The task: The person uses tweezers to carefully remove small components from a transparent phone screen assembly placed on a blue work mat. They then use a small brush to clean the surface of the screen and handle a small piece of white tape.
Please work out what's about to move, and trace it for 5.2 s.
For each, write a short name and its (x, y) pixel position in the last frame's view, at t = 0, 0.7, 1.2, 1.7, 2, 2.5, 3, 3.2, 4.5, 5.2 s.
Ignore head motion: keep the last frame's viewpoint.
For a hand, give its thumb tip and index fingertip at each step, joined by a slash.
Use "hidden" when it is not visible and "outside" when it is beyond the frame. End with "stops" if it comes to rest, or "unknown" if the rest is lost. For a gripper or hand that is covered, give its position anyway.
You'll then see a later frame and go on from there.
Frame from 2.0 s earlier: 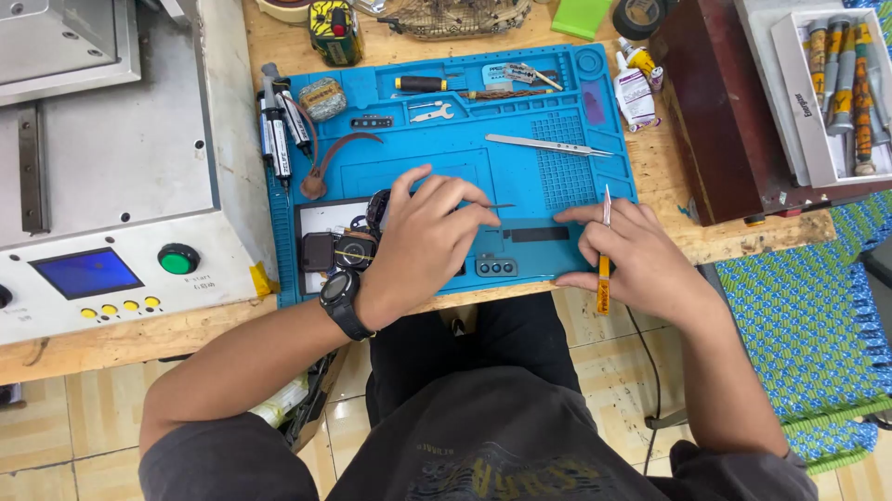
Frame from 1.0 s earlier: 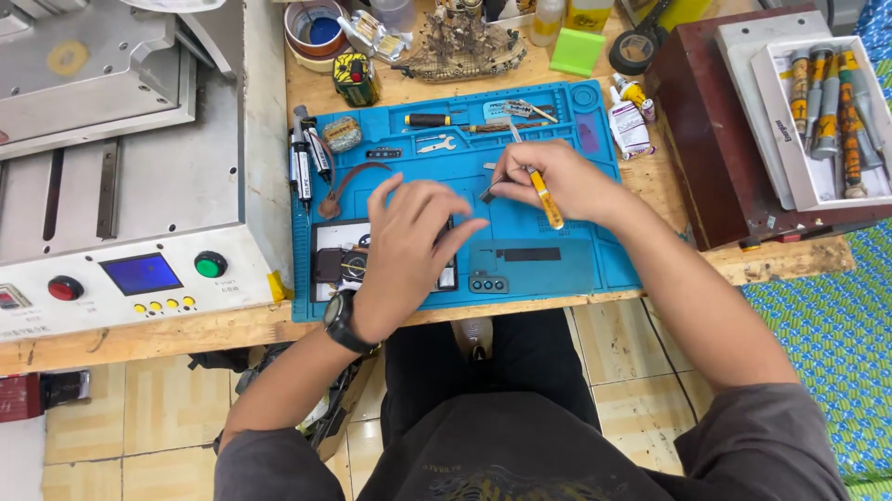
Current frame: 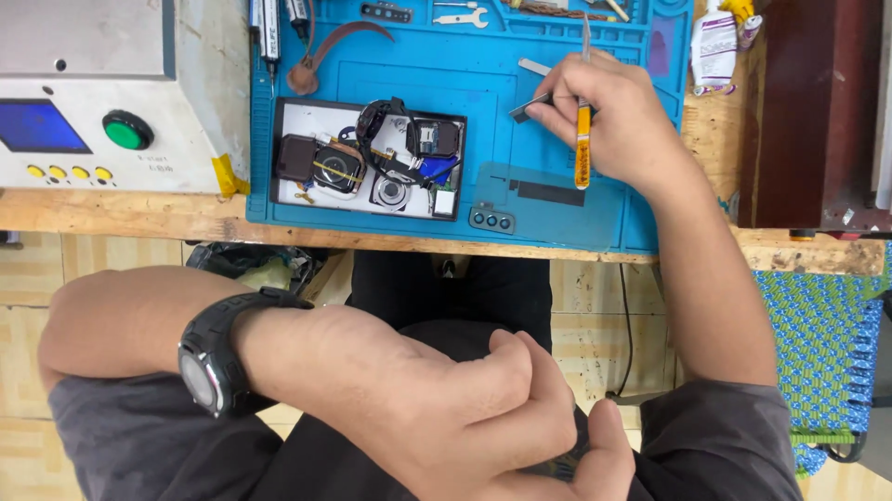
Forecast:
left hand: (558, 414)/(603, 406) (560, 385)/(594, 385) (564, 416)/(583, 409) (573, 412)/(566, 405) (570, 409)/(558, 394) (581, 396)/(570, 392) (582, 412)/(563, 394) (579, 405)/(553, 383) (469, 25)/(496, 36) (509, 228)/(489, 188)
right hand: (531, 109)/(574, 120) (531, 113)/(576, 119) (530, 114)/(575, 121) (530, 115)/(574, 122) (530, 115)/(573, 122) (530, 117)/(573, 124) (531, 116)/(572, 124) (529, 116)/(571, 124) (528, 118)/(558, 131) (530, 126)/(563, 131)

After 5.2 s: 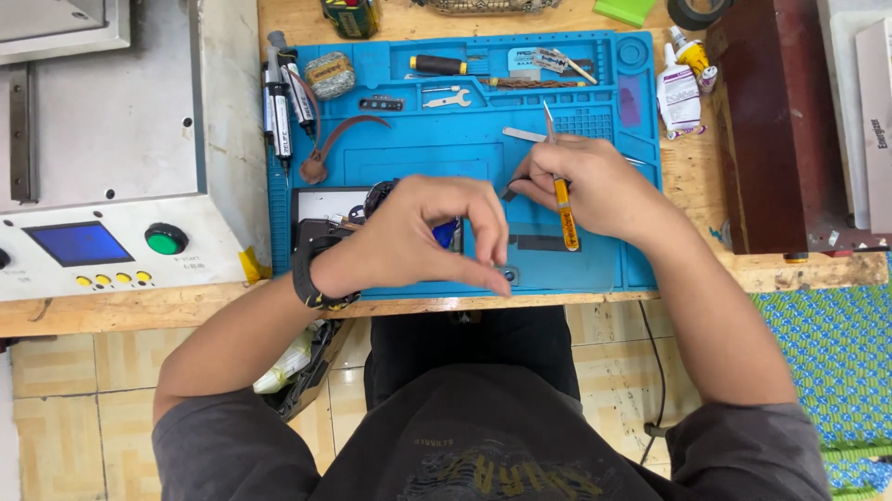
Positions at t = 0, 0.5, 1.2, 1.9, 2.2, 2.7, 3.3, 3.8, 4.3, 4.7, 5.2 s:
yellow-handled scalpel: (560, 180) (562, 182) (558, 181) (564, 173) (563, 173) (565, 173) (562, 172) (564, 171) (564, 170) (563, 167) (573, 226)
small steel razor blade: (511, 191) (513, 186) (513, 183) (518, 177) (518, 178) (519, 177) (518, 176) (518, 177) (519, 176) (518, 173) (503, 173)
left hand: (511, 299)/(489, 266) (551, 433)/(555, 434) (534, 356)/(581, 371) (536, 307)/(548, 289) (532, 308)/(567, 285) (532, 308)/(572, 288) (529, 311)/(568, 288) (527, 309)/(561, 284) (530, 309)/(565, 285) (528, 308)/(558, 285) (528, 316)/(550, 292)
right hand: (520, 193)/(550, 196) (523, 179)/(564, 194) (520, 172)/(549, 190) (516, 165)/(558, 177) (515, 169)/(553, 179) (518, 166)/(560, 177) (518, 164)/(556, 177) stops

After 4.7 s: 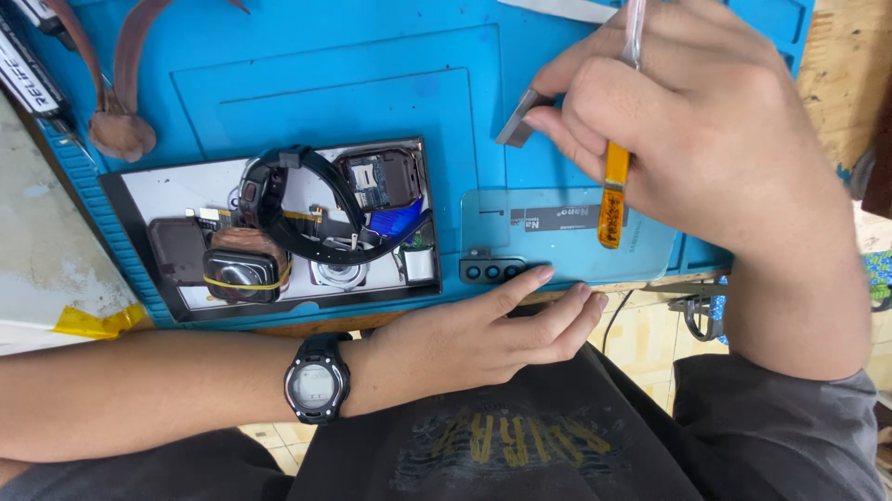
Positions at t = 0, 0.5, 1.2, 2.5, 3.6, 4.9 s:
yellow-handled scalpel: (622, 125) (628, 251) (635, 393) (562, 341) stops
small steel razor blade: (523, 117) (494, 116) stops
left hand: (535, 335)/(581, 294) (538, 383)/(576, 348) (500, 353)/(526, 292) (511, 351)/(513, 278) (510, 354)/(518, 279) (502, 355)/(515, 281)

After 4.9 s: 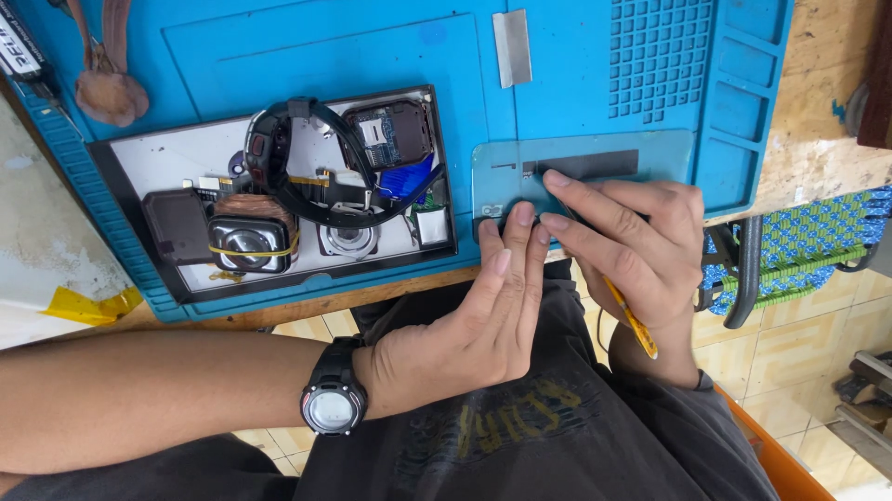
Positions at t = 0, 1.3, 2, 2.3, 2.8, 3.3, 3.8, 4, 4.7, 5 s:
yellow-handled scalpel: (602, 273) (647, 360) (619, 325) (617, 320) (651, 363) (688, 337) (659, 313) stops
transparent phone back glass: (581, 182) (589, 228) (594, 202) (591, 194) stops
tiny dark sticker piece: (542, 170) (569, 219) stops
left hand: (535, 297)/(543, 221) (560, 298)/(578, 248) (554, 260)/(570, 212) (545, 248)/(589, 210) (535, 268)/(591, 223) (542, 269)/(560, 224) (548, 294)/(560, 241) (548, 288)/(558, 240) stops
right hand: (559, 235)/(547, 218) (612, 306)/(600, 313) (595, 300)/(571, 275) (599, 293)/(569, 270) (617, 329)/(600, 310) (649, 308)/(637, 277) (612, 273)/(610, 265) stops

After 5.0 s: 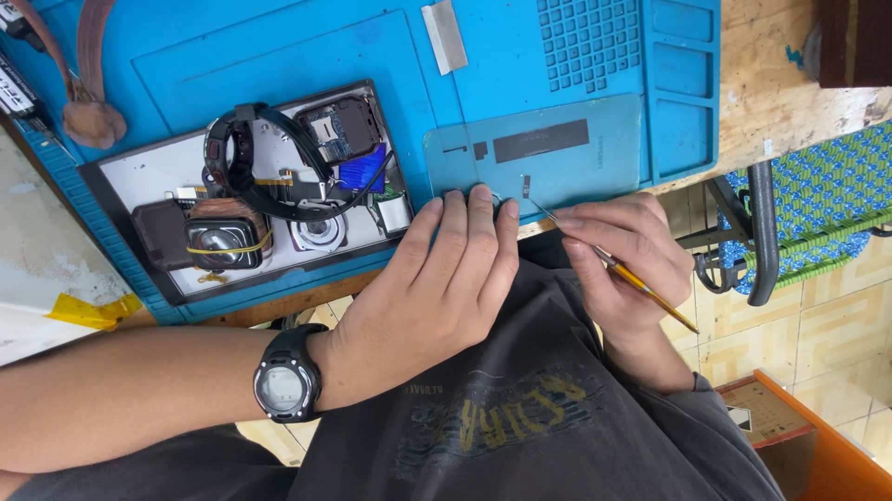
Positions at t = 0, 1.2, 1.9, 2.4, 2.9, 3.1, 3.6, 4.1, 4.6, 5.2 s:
yellow-handled scalpel: (613, 266) (612, 265) (611, 266) (628, 267) (674, 239) (656, 202) (666, 200) (672, 253) (661, 150) (645, 138)
small steel razor blade: (445, 36) (445, 36) (445, 36) (445, 36) (445, 36) (437, 50) (392, 23) outside (377, 27) outside
transparent phone back glass: (532, 157) (532, 159) (533, 158) (531, 165) (532, 185) (531, 189) (533, 196) (540, 201) (529, 199) (530, 188)
left hand: (505, 249)/(509, 204) (500, 247)/(509, 204) (502, 243)/(509, 205) (503, 248)/(506, 210) (466, 85)/(418, 64) (461, 85)/(414, 67) (427, 75)/(388, 46) (368, 23)/outside (421, 84)/(396, 35) (395, 43)/outside
right hand: (571, 238)/(568, 227) (570, 239)/(565, 226) (572, 242)/(567, 225) (605, 235)/(584, 220) (601, 279)/(641, 233) (562, 246)/(638, 208) (570, 251)/(649, 216) (586, 248)/(652, 264) (574, 251)/(648, 164) (570, 247)/(631, 156)

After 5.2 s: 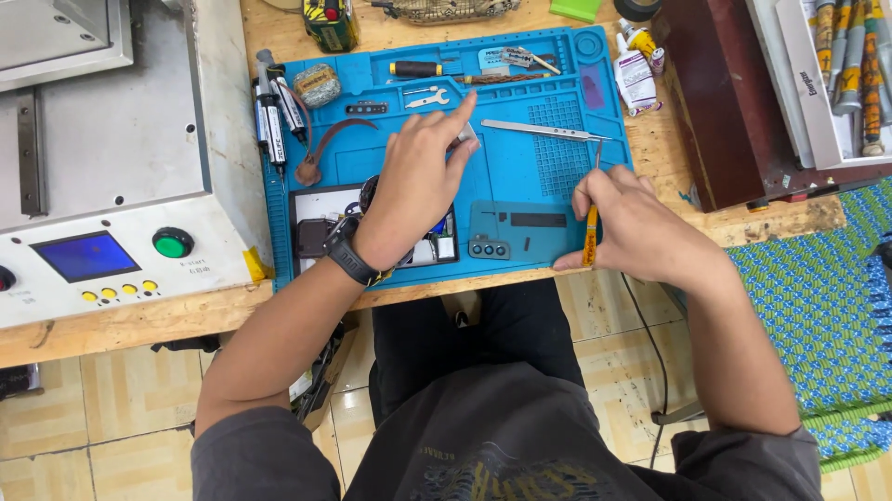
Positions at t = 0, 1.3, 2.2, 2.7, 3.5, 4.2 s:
yellow-handled scalpel: (594, 209) (601, 234) (599, 221) stops
small steel razor blade: (466, 135) (485, 147) (508, 225) (503, 225) (505, 216) (505, 217)
transparent phone back glass: (532, 232) (528, 218) (521, 205) (522, 199) stops
left hand: (475, 144)/(472, 90) (485, 151)/(478, 151) (506, 223)/(510, 201) (512, 226)/(507, 194) (508, 216)/(502, 205) (505, 216)/(502, 209)
right hand: (557, 275)/(588, 219) (532, 266)/(593, 238) (529, 255)/(591, 225) (530, 248)/(590, 223) (530, 250)/(590, 225) (534, 251)/(594, 217)

